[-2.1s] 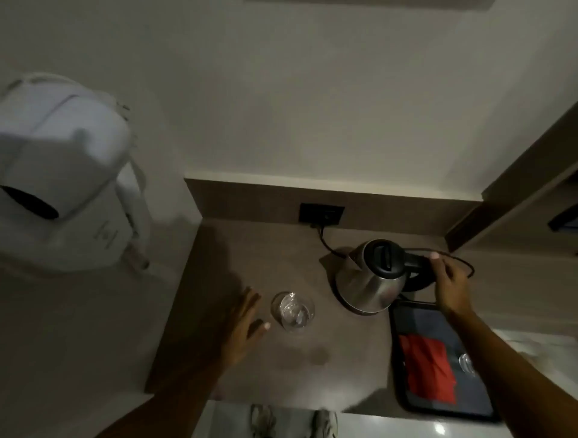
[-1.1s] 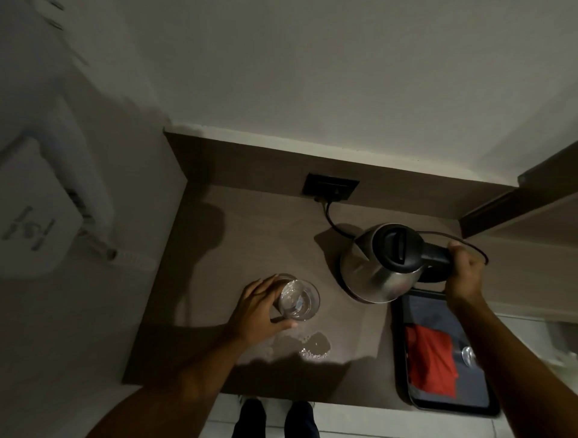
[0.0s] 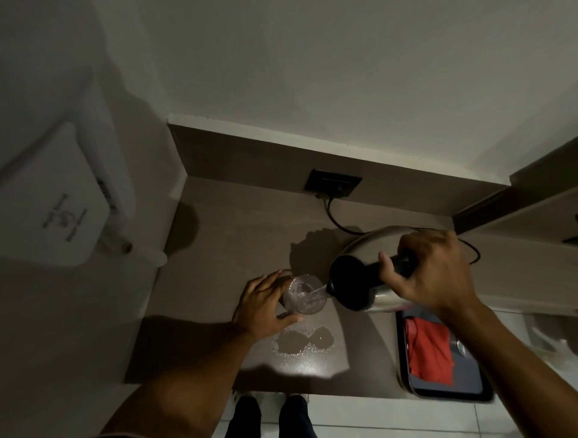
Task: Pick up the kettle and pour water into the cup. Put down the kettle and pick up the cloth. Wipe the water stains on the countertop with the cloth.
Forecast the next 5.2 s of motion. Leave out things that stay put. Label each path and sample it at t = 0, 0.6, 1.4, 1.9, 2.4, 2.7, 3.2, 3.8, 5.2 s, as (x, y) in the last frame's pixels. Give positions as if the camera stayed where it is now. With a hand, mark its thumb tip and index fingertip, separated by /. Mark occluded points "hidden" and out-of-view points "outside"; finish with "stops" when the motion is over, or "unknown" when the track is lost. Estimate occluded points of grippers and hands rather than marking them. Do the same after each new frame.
stainless steel electric kettle: (377, 270) (387, 268) (385, 270) (380, 272) (374, 277) (383, 274) (394, 253) (390, 258) (390, 257)
red cloth: (429, 350) (429, 350) (429, 350) (429, 350) (429, 350) (429, 350) (429, 350) (429, 350) (357, 320)
left hand: (304, 317)/(290, 276) (303, 318)/(292, 276) (303, 316)/(291, 275) (302, 315)/(290, 275) (303, 316)/(289, 274) (303, 316)/(290, 276) (303, 318)/(291, 277) (304, 317)/(290, 277) (239, 321)/(229, 293)
right hand: (382, 252)/(406, 265) (391, 241)/(423, 261) (385, 241)/(418, 261) (377, 246)/(410, 264) (409, 247)/(415, 269) (445, 243)/(436, 269) (468, 239)/(450, 243) (460, 243)/(445, 247) (356, 338)/(366, 315)

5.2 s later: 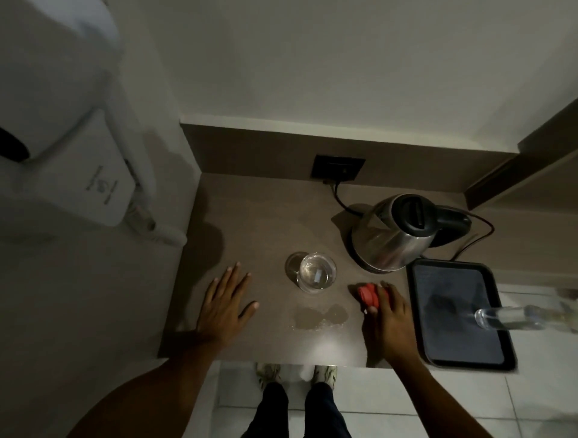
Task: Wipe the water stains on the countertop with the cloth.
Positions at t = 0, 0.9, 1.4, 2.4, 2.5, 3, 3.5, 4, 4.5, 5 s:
red cloth: (369, 295) (322, 312) (263, 311) (296, 323) (353, 300) (253, 339) (366, 288) (299, 325) (320, 308) (271, 363)
left hand: (256, 299)/(246, 275) (254, 304)/(247, 276) (242, 296)/(246, 274) (243, 296)/(246, 277) (243, 296)/(246, 277) (241, 296)/(246, 277) (245, 298)/(247, 278) stops
right hand: (369, 312)/(379, 290) (328, 335)/(322, 308) (247, 338)/(262, 305) (301, 352)/(294, 318) (352, 326)/(351, 300) (244, 375)/(246, 334) (359, 304)/(371, 287) (304, 358)/(297, 321) (312, 329)/(322, 306) (271, 361)/(262, 339)

